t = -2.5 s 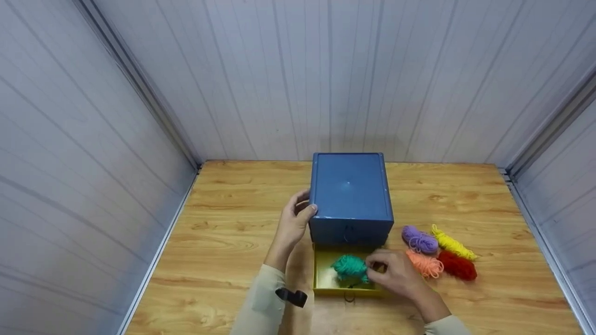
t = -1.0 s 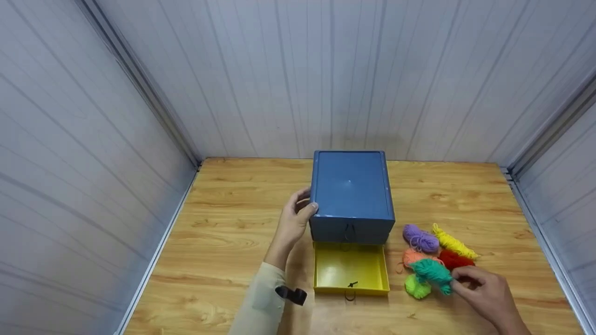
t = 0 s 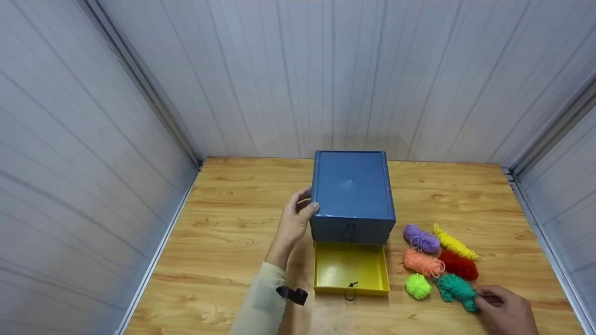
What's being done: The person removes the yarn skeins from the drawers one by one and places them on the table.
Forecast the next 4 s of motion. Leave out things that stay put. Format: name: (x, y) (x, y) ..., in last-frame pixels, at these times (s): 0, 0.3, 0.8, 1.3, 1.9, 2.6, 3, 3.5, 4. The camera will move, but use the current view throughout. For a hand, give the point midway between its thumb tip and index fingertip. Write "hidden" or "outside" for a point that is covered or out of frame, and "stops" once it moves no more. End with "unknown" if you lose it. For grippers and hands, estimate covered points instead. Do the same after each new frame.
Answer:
right hand: (472, 293) (471, 289) (459, 280) (430, 281) (399, 292) (380, 303) (370, 308) (354, 309) (347, 305)

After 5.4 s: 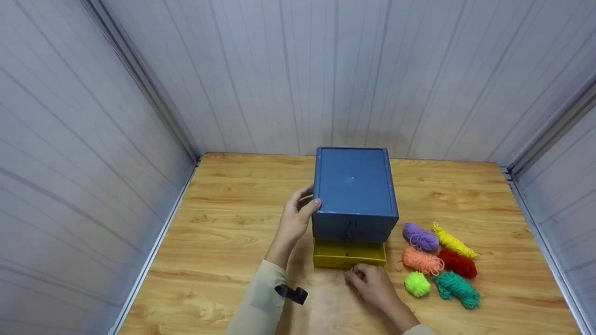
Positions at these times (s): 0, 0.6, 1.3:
right hand: (346, 274) (348, 262) (347, 257)

